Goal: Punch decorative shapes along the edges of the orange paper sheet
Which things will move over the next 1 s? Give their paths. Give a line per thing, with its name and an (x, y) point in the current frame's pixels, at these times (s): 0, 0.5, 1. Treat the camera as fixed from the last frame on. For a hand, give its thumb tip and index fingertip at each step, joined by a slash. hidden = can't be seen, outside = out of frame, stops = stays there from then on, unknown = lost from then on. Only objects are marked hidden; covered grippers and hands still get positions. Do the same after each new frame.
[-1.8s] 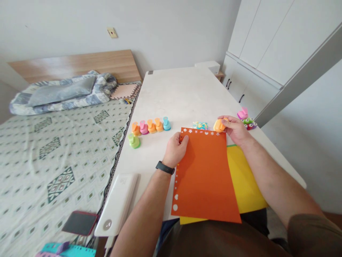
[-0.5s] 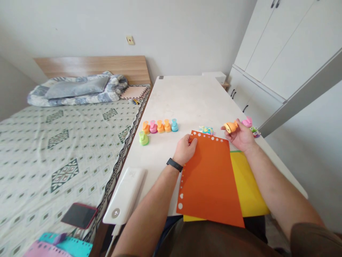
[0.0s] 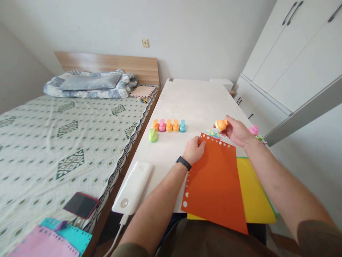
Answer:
orange craft punch: (221, 125) (209, 125) (215, 130)
right hand: (226, 115)/(222, 124) (207, 119)/(212, 120) (213, 122)/(215, 128)

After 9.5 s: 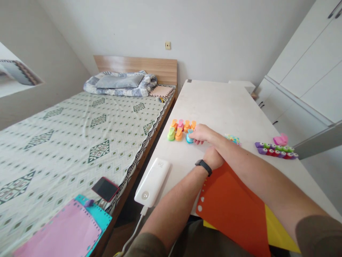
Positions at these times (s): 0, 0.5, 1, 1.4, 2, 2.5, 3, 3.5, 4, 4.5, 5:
orange paper sheet: hidden hidden hidden (234, 192) (235, 192) (237, 189) (238, 185) (240, 183) (237, 183) stops
large pink craft punch: (281, 140) (281, 140) (281, 140) (281, 140) (280, 140) (270, 132) (273, 139) (272, 140) (275, 142) stops
right hand: (190, 139)/(193, 140) (184, 134)/(188, 141) (192, 127)/(195, 130) (232, 121)/(233, 122) (279, 137)/(283, 139) (272, 130)/(274, 132) (274, 137)/(271, 137) (267, 139)/(264, 138) (270, 139)/(267, 143) (271, 139)/(268, 143) (272, 139)/(271, 145)

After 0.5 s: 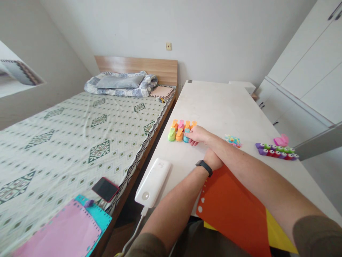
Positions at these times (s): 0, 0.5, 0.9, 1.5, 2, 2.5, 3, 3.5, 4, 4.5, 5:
orange paper sheet: hidden hidden (234, 193) (235, 192) (237, 190) (238, 185) (240, 183) (237, 183) stops
large pink craft punch: (282, 141) (282, 141) (282, 141) (280, 140) (270, 132) (273, 139) (272, 141) (275, 143) (276, 144) (277, 144) (270, 144)
right hand: (184, 135)/(188, 141) (192, 128)/(195, 131) (232, 122)/(233, 123) (279, 138)/(283, 140) (272, 130)/(274, 133) (274, 137)/(271, 138) (267, 140)/(265, 139) (270, 140)/(267, 143) (271, 140)/(268, 143) (272, 140)/(271, 145) (265, 142)/(261, 141)

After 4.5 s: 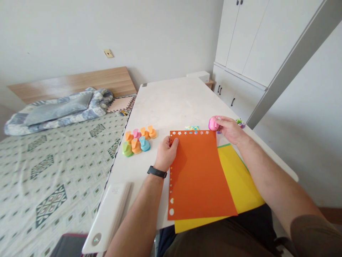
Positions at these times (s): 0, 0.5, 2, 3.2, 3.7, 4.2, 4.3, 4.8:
right hand: (214, 120)/(217, 125) (211, 124)/(210, 124) stops

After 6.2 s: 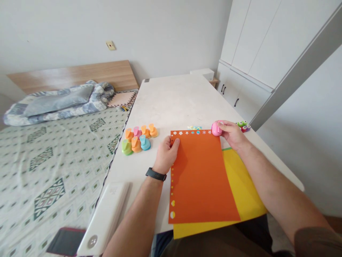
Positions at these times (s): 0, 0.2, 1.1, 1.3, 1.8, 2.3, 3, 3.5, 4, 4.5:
right hand: (217, 124)/(220, 130) (218, 123)/(220, 130) (218, 122)/(221, 130) (217, 123)/(220, 130) (216, 124)/(218, 130) (217, 122)/(218, 128) (216, 123)/(217, 128) (221, 119)/(222, 126) (225, 117)/(226, 124) (225, 115)/(219, 124)

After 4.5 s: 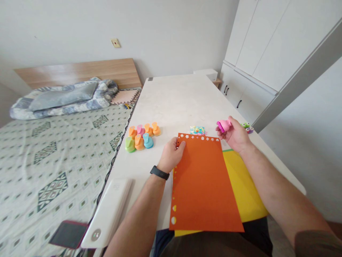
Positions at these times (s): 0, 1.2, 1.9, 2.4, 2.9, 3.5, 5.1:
orange paper sheet: (203, 181) (203, 183) (198, 173) (195, 169) (193, 167) (194, 167) (197, 168)
large pink craft punch: (223, 126) (223, 128) (218, 135) (215, 134) (215, 133) (215, 133) (150, 129)
left hand: (186, 142)/(183, 146) (186, 143)/(183, 149) (179, 140)/(176, 145) (172, 137)/(169, 144) (170, 136)/(167, 143) (171, 136)/(167, 143) (173, 135)/(173, 138)
right hand: (229, 116)/(222, 125) (224, 119)/(221, 127) (217, 125)/(213, 133) (215, 125)/(212, 132) (215, 124)/(213, 130) (216, 123)/(214, 129) (141, 132)/(151, 125)

